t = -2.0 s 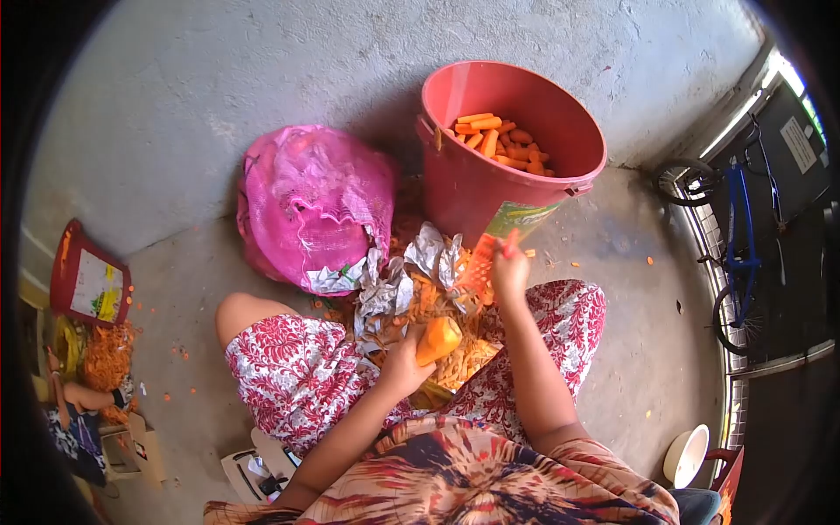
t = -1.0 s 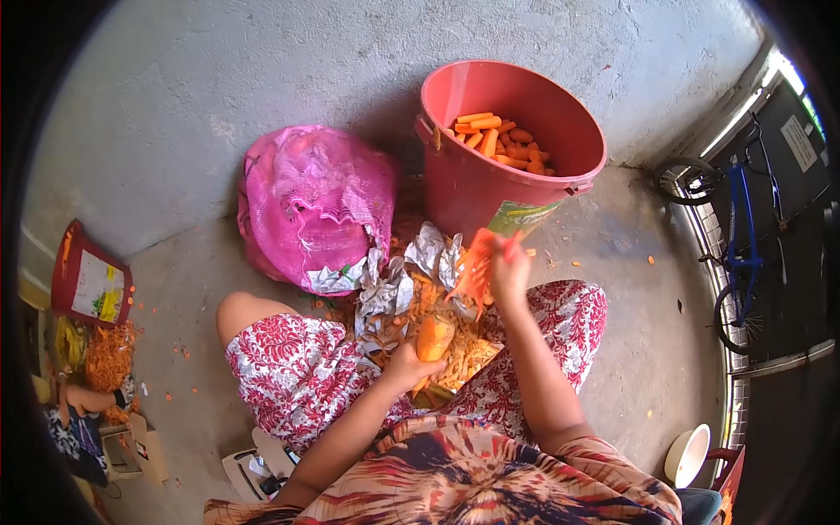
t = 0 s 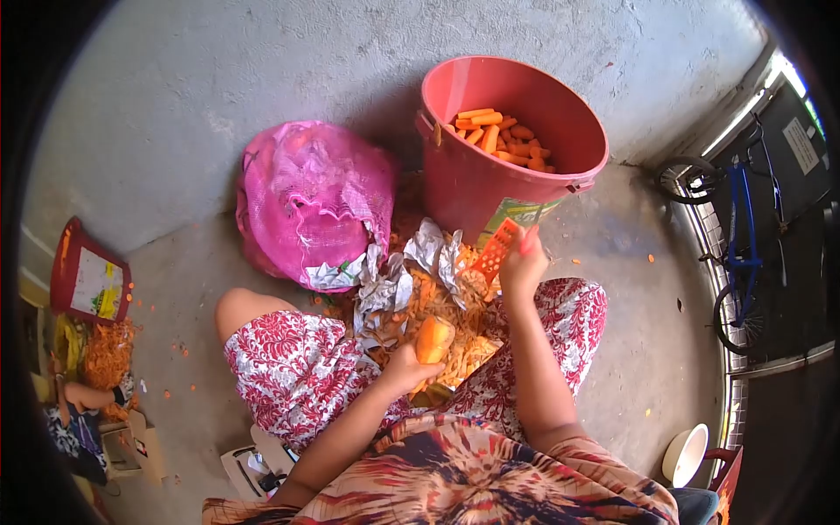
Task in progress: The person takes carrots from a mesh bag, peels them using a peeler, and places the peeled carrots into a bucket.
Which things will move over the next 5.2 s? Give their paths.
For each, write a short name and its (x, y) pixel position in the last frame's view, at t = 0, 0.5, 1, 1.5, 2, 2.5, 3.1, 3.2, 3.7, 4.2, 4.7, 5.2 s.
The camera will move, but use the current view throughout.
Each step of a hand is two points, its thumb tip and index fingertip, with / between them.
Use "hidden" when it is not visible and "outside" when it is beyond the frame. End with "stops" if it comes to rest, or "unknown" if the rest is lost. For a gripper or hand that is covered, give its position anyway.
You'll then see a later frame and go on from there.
thick carrot: (433, 341) (429, 344) (430, 356) (428, 344) (427, 349) (443, 358) (437, 355) (437, 344) (425, 325) (405, 306) (405, 308) (410, 315)
orange plastic peeler: (492, 253) (482, 266) (451, 301) (480, 262) (482, 273) (459, 298) (490, 268) (491, 271) (475, 303) (445, 366) stops
red-handled knife: (530, 234) (528, 249) (492, 271) (527, 243) (545, 250) (498, 252) (528, 243) (527, 243) (505, 260) (438, 320) stops
left hand: (441, 367)/(439, 358) (442, 362)/(441, 353) (441, 369)/(446, 360) (427, 367)/(444, 357) (420, 372)/(442, 360) (438, 388)/(451, 377) (438, 388)/(448, 374) (446, 369)/(442, 336) (420, 337)/(406, 313) (393, 322)/(385, 298) (397, 320)/(391, 298) (417, 331)/(408, 310)
right hand: (519, 233)/(512, 242) (512, 240)/(507, 253) (481, 262)/(481, 272) (509, 237)/(503, 247) (511, 240)/(503, 256) (481, 253)/(480, 262) (511, 242)/(502, 253) (508, 245)/(503, 253) (485, 267)/(479, 277) (429, 337)/(439, 342) (433, 338)/(436, 340) (439, 342)/(438, 341)

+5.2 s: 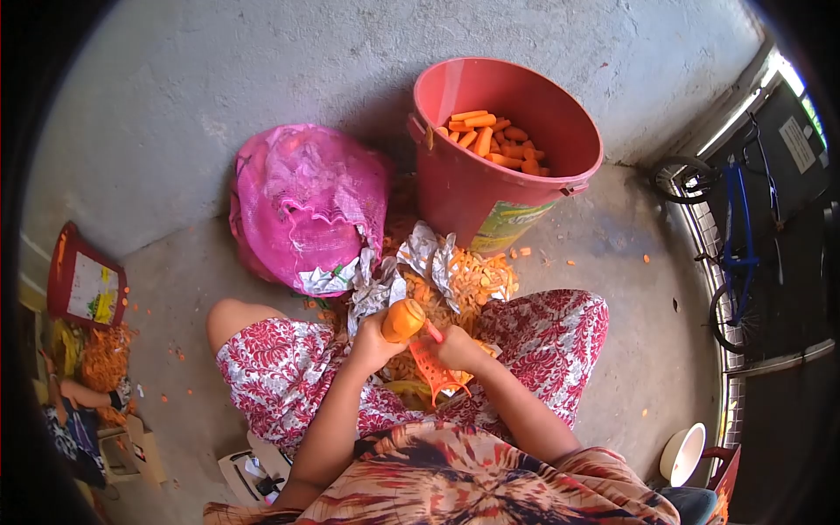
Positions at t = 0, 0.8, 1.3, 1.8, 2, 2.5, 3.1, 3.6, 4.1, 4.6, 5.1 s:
thick carrot: (402, 322) (405, 334) (416, 326) (406, 314) (404, 314) (417, 330) (410, 308) (403, 302) (403, 303) (397, 300) (397, 306)
orange plastic peeler: (437, 367) (448, 367) (451, 374) (455, 327) (450, 349) (451, 357) (448, 340) (446, 321) (448, 310) (441, 344) (455, 328)
red-handled knife: (430, 328) (437, 328) (454, 311) (471, 294) (438, 312) (442, 314) (448, 302) (463, 283) (476, 274) (422, 303) (456, 283)
left hand: (409, 337)/(399, 316) (414, 366)/(415, 355) (433, 351)/(427, 319) (415, 328)/(398, 311) (410, 325)/(395, 307) (416, 340)/(412, 312) (408, 327)/(394, 311) (414, 325)/(397, 304) (405, 325)/(381, 298) (396, 321)/(372, 292) (395, 327)/(374, 296)
right hand: (432, 348)/(430, 347) (436, 339)/(440, 337) (429, 340)/(434, 341) (458, 299)/(461, 303) (445, 327)/(442, 319) (443, 334)/(445, 330) (447, 315)/(452, 317) (452, 290)/(457, 298) (458, 274)/(459, 283) (437, 319)/(440, 315) (458, 300)/(468, 305)

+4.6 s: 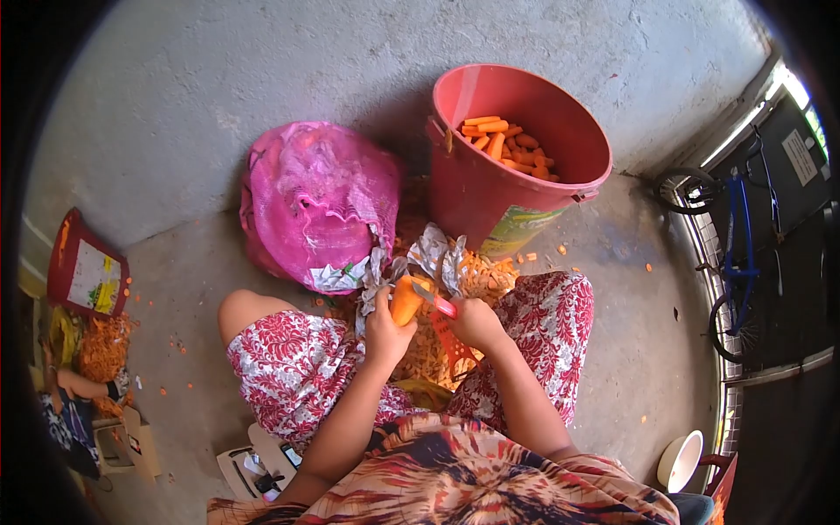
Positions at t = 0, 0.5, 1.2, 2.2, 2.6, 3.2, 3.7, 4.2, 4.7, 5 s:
thick carrot: (408, 299) (408, 305) (505, 208) (559, 285) (559, 285) (564, 285) (565, 281) (637, 163) hidden hidden
orange plastic peeler: (454, 341) (467, 327) (462, 345) (600, 356) (551, 344) (541, 309) (538, 302) (621, 200) (452, 275) (442, 292)
red-handled knife: (437, 301) (469, 283) (454, 305) (622, 356) (569, 325) (559, 319) (557, 311) (659, 186) (448, 247) (419, 272)
left hand: (411, 318)/(389, 288) (410, 324)/(391, 292) (496, 211)/(493, 203) (400, 302)/(394, 299) (394, 281)/(391, 277) (367, 328)/(367, 329) (367, 313)/(370, 314) (319, 220)/(315, 221) (305, 190)/(301, 189) (313, 188)/(309, 187)
right hand: (451, 317)/(454, 313) (470, 299)/(480, 305) (461, 321)/(469, 322) (619, 344)/(614, 346) (561, 329)/(562, 337) (554, 305)/(555, 310) (553, 297)/(551, 305) (644, 185)/(642, 189) (457, 250)/(456, 247) (439, 268)/(442, 268)

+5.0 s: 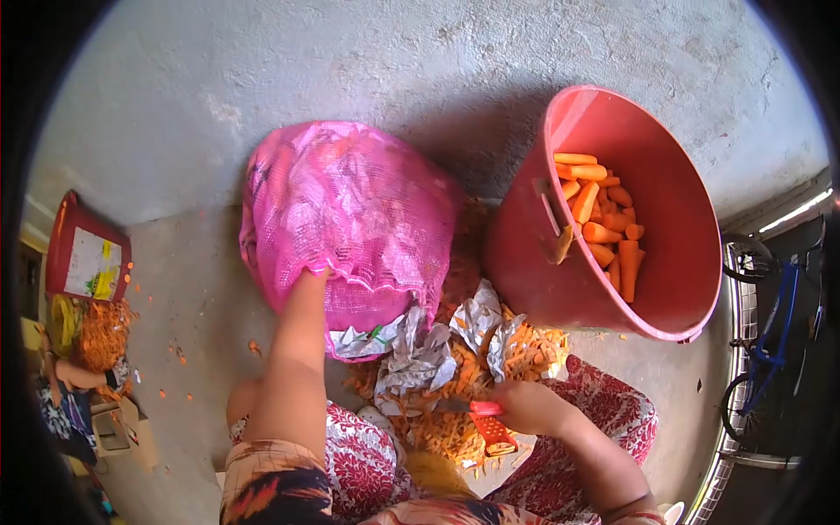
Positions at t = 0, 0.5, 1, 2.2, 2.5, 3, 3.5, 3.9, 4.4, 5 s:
orange plastic peeler: (493, 432) (502, 429) (498, 422) (501, 409) (496, 414) (496, 418) (473, 387) stops
red-handled knife: (472, 407) (478, 407) (475, 404) (507, 409) (523, 424) (506, 419) (496, 411) (514, 443) (516, 415) (471, 367)
tapered carrot: hidden hidden hidden hidden (386, 373) (453, 456) (434, 437) (461, 430) (450, 427) (434, 391)
left hand: (338, 224)/(332, 219) (291, 173)/(284, 167) (289, 163)/(284, 157) (285, 249)/(275, 243) (349, 381)/(379, 381) (432, 480)/(450, 460) (421, 448)/(435, 419) (461, 450)/(457, 419) (439, 451)/(433, 421) (416, 412)/(412, 389)
right hand: (499, 411)/(502, 406) (507, 410)/(511, 403) (504, 406)/(507, 400) (521, 423)/(532, 416) (526, 443)/(531, 433) (513, 440)/(519, 430) (496, 431)/(507, 424) (501, 444)/(487, 446) (500, 412)/(485, 405) (466, 380)/(485, 379)

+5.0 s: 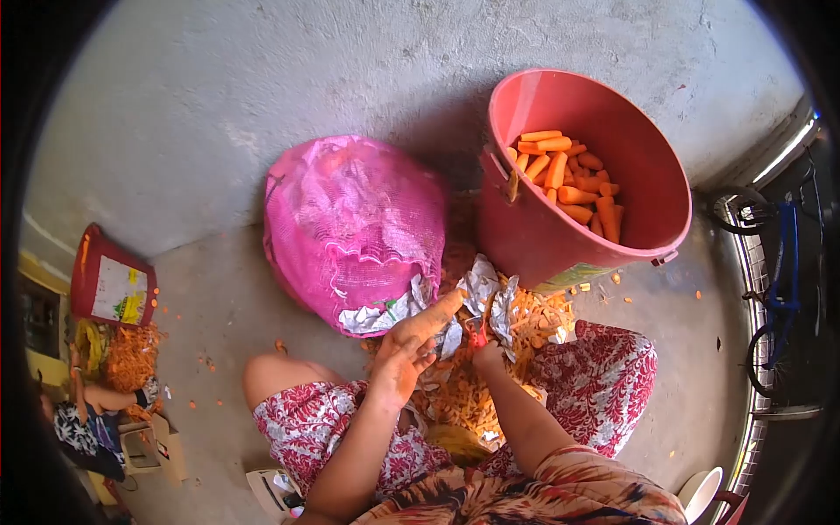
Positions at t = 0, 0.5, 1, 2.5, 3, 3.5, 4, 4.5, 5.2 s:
red-handled knife: (478, 333) (486, 343) (455, 353) (500, 321) (443, 346) (519, 309) (446, 346) (476, 330) (499, 315)
tapered carrot: (428, 322) (435, 336) (441, 340) (443, 342) (431, 338) (439, 357) (442, 332) (430, 340) (432, 343)
left hand: (414, 340)/(411, 324) (433, 368)/(425, 324) (443, 355)/(430, 329) (440, 356)/(432, 335) (410, 337)/(428, 338) (422, 354)/(438, 356) (430, 354)/(437, 334) (413, 347)/(428, 344) (409, 347)/(428, 354)
right hand: (474, 346)/(492, 345) (482, 357)/(493, 354) (458, 366)/(468, 369) (501, 333)/(513, 337) (450, 366)/(466, 366) (516, 320)/(525, 326) (455, 365)/(471, 363) (479, 342)/(491, 348) (503, 326)/(514, 333)

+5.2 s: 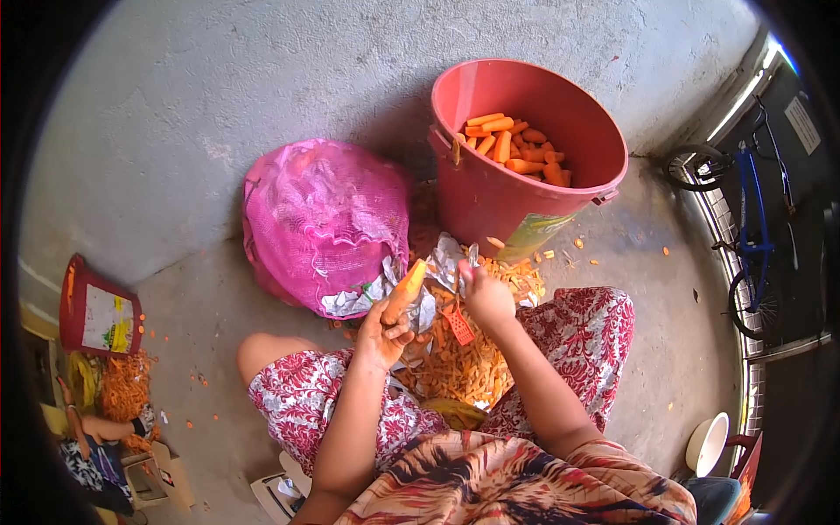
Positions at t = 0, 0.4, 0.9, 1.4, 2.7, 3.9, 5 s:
orange plastic peeler: (458, 324) (458, 324) (458, 324) (456, 316) (446, 313) (483, 330) (479, 291)
red-handled knife: (463, 268) (425, 288) (446, 310) (461, 354) stops
tapered carrot: (404, 293) (407, 293) (402, 288) (396, 286) (416, 325) (418, 326) (445, 337)
left hand: (385, 298)/(403, 304) (386, 298)/(405, 301) (378, 293)/(396, 289) (365, 288)/(390, 285) (356, 290)/(406, 297) (411, 304)/(426, 300) (463, 346)/(462, 316)
right hand: (467, 272)/(479, 281) (436, 300)/(452, 302) (446, 312)/(464, 318) (468, 323)/(475, 317) (452, 295)/(444, 275) (498, 301)/(501, 274) (479, 256)/(485, 249)

